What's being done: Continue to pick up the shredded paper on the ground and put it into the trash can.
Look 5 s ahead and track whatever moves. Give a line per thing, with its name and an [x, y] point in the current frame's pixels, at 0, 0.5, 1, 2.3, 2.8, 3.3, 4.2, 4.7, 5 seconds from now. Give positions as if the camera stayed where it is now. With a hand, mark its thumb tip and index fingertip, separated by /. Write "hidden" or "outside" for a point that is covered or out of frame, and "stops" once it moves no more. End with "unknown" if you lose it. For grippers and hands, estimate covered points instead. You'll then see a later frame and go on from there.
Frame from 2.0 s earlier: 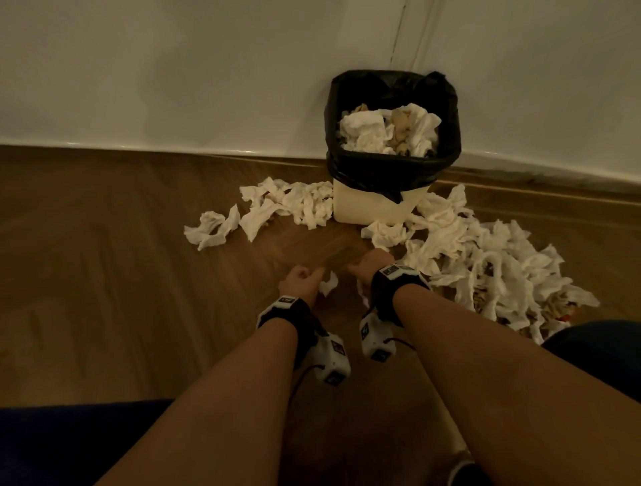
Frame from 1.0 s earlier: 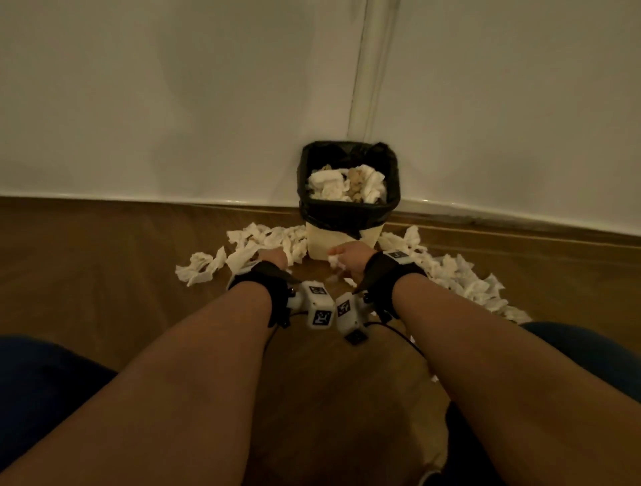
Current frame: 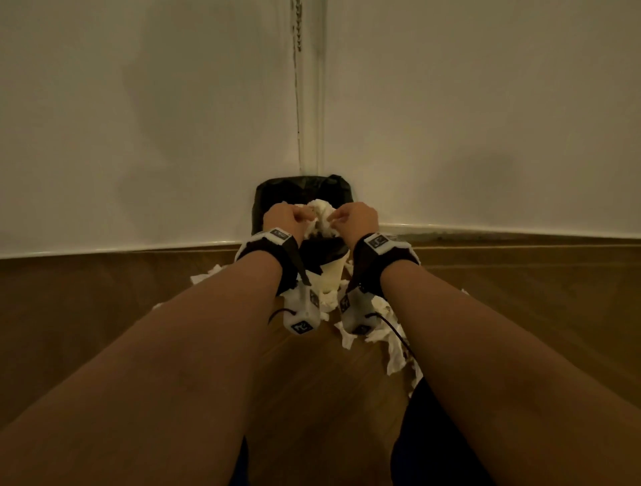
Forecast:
crumpled white paper: [159, 318] [159, 318] hidden [174, 318] [189, 339] [188, 341] [193, 288] [264, 197] [276, 179]
crumpled white paper: [207, 301] [207, 301] [207, 301] [207, 301] [222, 308] [237, 315] [294, 284] [360, 204] [359, 169]
left hand: [303, 216]/[303, 211] [308, 238]/[308, 237] [225, 210]/[241, 213] [174, 333]/[176, 327] [170, 342]/[172, 334] [176, 350]/[176, 343] [209, 305]/[191, 290] [247, 211]/[270, 191] [266, 173]/[270, 170]
right hand: [336, 215]/[330, 216] [316, 241]/[316, 245] [300, 210]/[308, 215] [209, 332]/[189, 317] [206, 331]/[208, 326] [235, 332]/[243, 317] [288, 284]/[285, 287] [349, 211]/[343, 199] [348, 167]/[345, 165]

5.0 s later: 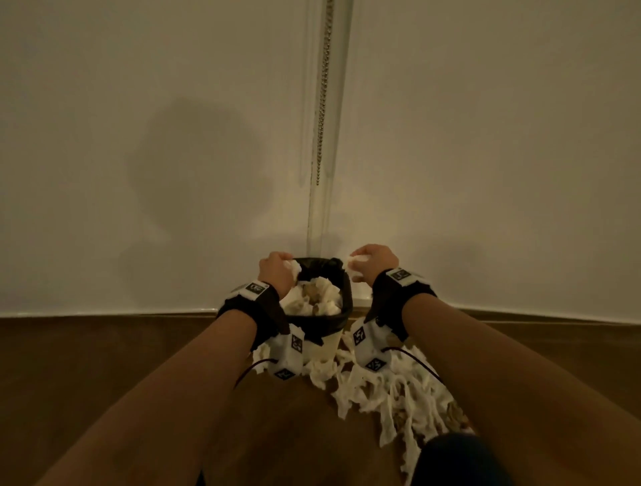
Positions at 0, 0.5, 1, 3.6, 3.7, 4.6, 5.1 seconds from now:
crumpled white paper: [357, 263] [306, 276] hidden hidden hidden hidden hidden
crumpled white paper: hidden hidden hidden [201, 379] [203, 382] [221, 355] [264, 298]
crumpled brownish paper scrap: hidden hidden hidden hidden hidden [234, 369] [318, 282]
left hand: [286, 263]/[288, 259] [292, 270]/[293, 265] [303, 288]/[298, 279] [193, 398]/[193, 390] [193, 401]/[197, 377] [213, 354]/[210, 353] [260, 301]/[261, 288]
right hand: [349, 262]/[347, 261] [303, 272]/[306, 277] [303, 287]/[304, 283] [232, 383]/[233, 380] [232, 390]/[234, 386] [231, 373]/[232, 366] [308, 298]/[306, 286]

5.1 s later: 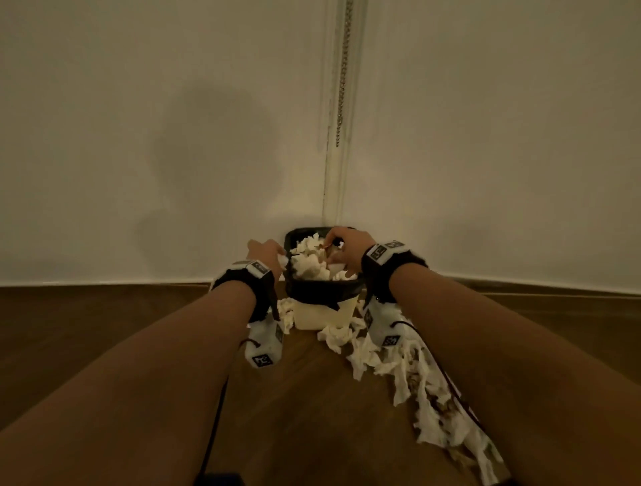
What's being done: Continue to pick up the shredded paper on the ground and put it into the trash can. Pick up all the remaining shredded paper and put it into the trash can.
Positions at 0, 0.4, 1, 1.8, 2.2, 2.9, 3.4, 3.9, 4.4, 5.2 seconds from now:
crumpled white paper: [282, 262] [316, 259] [313, 265] [313, 265] hidden hidden hidden hidden hidden hidden
crumpled brownish paper scrap: [335, 246] [360, 248] [332, 266] hidden hidden hidden hidden hidden hidden hidden
white paper strips: [240, 308] [240, 308] [240, 308] [240, 308] [240, 308] [240, 308] [240, 308] [253, 309] [237, 321] [229, 326]
left hand: [279, 264]/[280, 252] [319, 256]/[316, 256] [309, 271]/[308, 268] [319, 275]/[316, 277] [284, 260]/[288, 256] [224, 309]/[229, 300] [222, 320]/[223, 319] [252, 325]/[255, 306] [226, 329]/[223, 327] [224, 323]/[223, 328]
right hand: [326, 260]/[324, 249] [355, 252]/[354, 247] [338, 265]/[338, 264] [326, 273]/[331, 279] [341, 258]/[346, 270] [291, 286]/[299, 291] [257, 325]/[259, 322] [267, 325]/[268, 328] [265, 327]/[265, 330] [274, 338]/[272, 328]

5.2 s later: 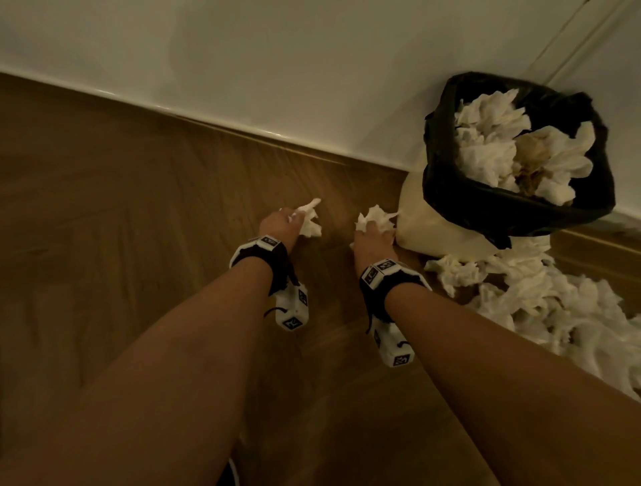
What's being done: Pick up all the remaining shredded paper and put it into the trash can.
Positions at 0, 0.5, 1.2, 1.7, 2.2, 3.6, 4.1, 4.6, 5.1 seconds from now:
white paper strips: [307, 218] [302, 228] [362, 268] [539, 164] outside hidden hidden hidden hidden
white paper wad: [375, 219] [364, 244] [418, 259] [640, 181] outside hidden hidden hidden hidden
left hand: [296, 209]/[292, 214] [289, 225]/[296, 222] [349, 233]/[358, 246] [518, 139]/[492, 97] outside [514, 130]/[485, 137] [498, 180]/[499, 145] [462, 180]/[469, 152] outside
right hand: [362, 249]/[359, 233] [354, 255]/[364, 243] [428, 277]/[424, 258] outside outside [529, 133]/[516, 137] [543, 189]/[524, 152] [516, 190]/[503, 158] outside

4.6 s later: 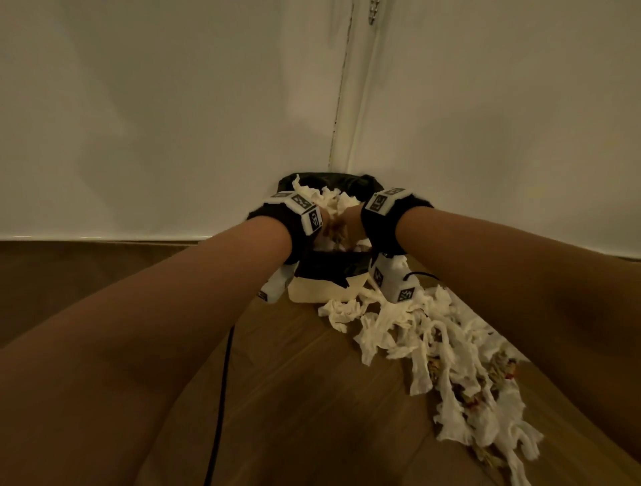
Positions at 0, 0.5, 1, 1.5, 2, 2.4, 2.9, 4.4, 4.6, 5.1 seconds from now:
bunch of shredded paper: hidden hidden hidden [540, 472] [501, 454] [490, 467] [465, 483] [460, 398] [433, 303] [335, 185]
bunch of shredded paper: hidden hidden hidden outside outside outside outside outside outside [490, 301]
left hand: [311, 245]/[316, 223] [391, 253]/[381, 242] [552, 387]/[536, 373] [520, 455]/[515, 454] outside/[506, 471] [495, 483]/[498, 477] [462, 485]/[451, 460] [478, 385]/[434, 362] [437, 326]/[424, 295] [332, 199]/[328, 175]
right hand: [340, 246]/[333, 224] [421, 252]/[422, 226] [602, 413]/[602, 429] [581, 484]/outside [565, 457]/[568, 478] [553, 457]/[549, 457] [470, 466]/[512, 461] [582, 465]/[570, 460] [568, 396]/[541, 388] [429, 247]/[434, 243]

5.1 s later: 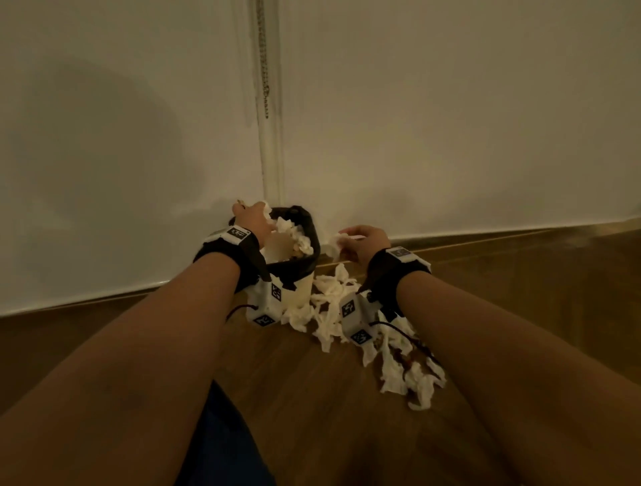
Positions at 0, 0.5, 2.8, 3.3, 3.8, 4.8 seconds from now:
bunch of shredded paper: [335, 246] [279, 223] hidden hidden hidden hidden
crumpled white paper: [298, 317] [298, 317] hidden [322, 318] [334, 282] [268, 253]
crumpled white paper: hidden hidden [352, 320] [375, 330] [368, 290] [280, 252]
left hand: [265, 223]/[261, 208] [265, 240]/[266, 232] unknown
right hand: [336, 241]/[336, 238] [285, 240]/[288, 236] [352, 326]/[354, 322] [375, 325]/[366, 322] [365, 294]/[372, 289] [279, 268]/[276, 249]

